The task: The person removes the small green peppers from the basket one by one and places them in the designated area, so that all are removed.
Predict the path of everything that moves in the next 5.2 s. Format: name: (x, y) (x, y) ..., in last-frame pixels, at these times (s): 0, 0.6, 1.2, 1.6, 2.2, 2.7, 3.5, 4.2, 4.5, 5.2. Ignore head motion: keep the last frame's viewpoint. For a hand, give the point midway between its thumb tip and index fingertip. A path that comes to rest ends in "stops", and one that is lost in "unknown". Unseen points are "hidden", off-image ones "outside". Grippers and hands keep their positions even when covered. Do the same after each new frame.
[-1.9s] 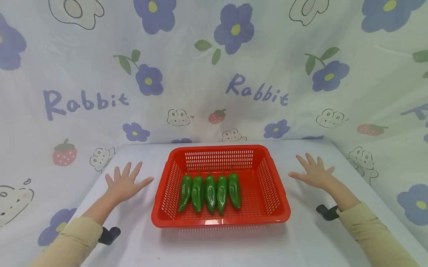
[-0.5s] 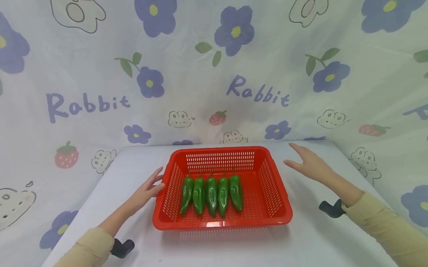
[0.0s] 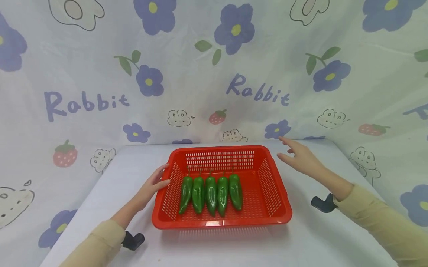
small green pepper: (235, 192) (235, 192) (235, 192) (235, 192) (235, 192) (235, 192) (236, 194) (234, 190) (234, 187) (240, 173)
right hand: (273, 148) (262, 144) (241, 150) (235, 154) (226, 169) (225, 178) (221, 184) (222, 180) (223, 177) (229, 162)

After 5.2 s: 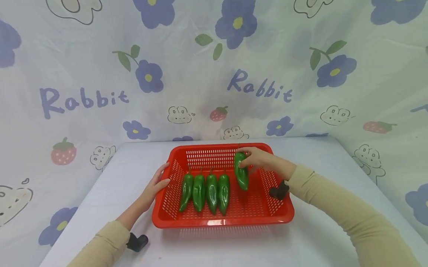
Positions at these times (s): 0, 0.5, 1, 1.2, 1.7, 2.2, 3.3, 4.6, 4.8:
small green pepper: (241, 171) (253, 157) (270, 148) (277, 145) (287, 145) (290, 151) (296, 166) (297, 171) (297, 171)
left hand: (161, 171) (161, 171) (161, 171) (161, 171) (161, 171) (161, 172) (161, 171) (164, 180) (164, 182)
right hand: (230, 160) (243, 145) (261, 136) (269, 133) (279, 132) (282, 140) (288, 156) (289, 161) (289, 161)

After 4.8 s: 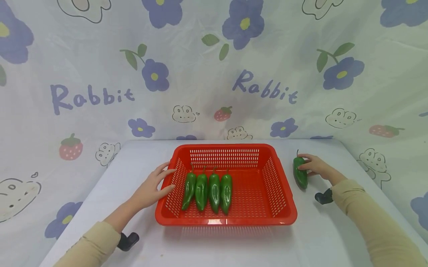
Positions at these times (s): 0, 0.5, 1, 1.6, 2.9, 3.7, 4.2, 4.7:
right hand: (293, 163) (292, 163) (292, 163) (293, 163) (290, 138) (262, 133) (243, 142) (231, 153)

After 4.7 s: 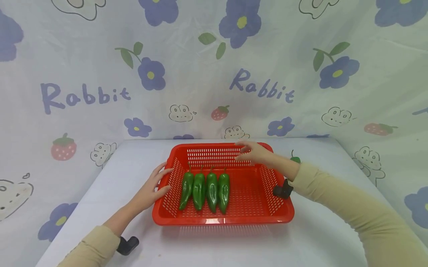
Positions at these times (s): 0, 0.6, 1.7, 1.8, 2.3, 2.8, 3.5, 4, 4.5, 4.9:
small green pepper: (224, 192) (224, 192) (223, 193) (223, 193) (222, 194) (224, 195) (229, 185) (235, 175) (245, 164) (252, 155)
right hand: (229, 152) (219, 164) (213, 182) (212, 182) (212, 183) (213, 183) (218, 173) (223, 162) (234, 150) (242, 141)

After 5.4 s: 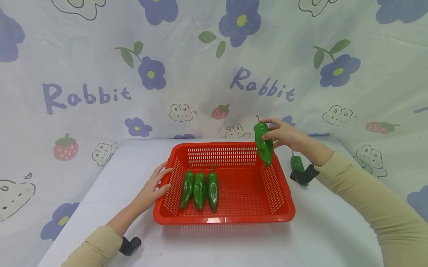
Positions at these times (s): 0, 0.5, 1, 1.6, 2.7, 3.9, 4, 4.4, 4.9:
small green pepper: (264, 144) (279, 140) (292, 143) (302, 149) (310, 159) (310, 169) stops
right hand: (256, 129) (272, 126) (286, 129) (296, 136) (304, 147) (304, 158) (303, 158) (303, 158) (305, 155)

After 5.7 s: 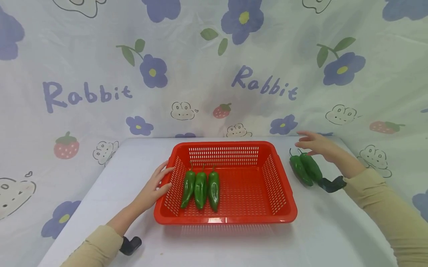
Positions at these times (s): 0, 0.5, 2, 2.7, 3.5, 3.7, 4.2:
right hand: (291, 139) (271, 135) (222, 153) (211, 168) (204, 176) (203, 178) (202, 180)

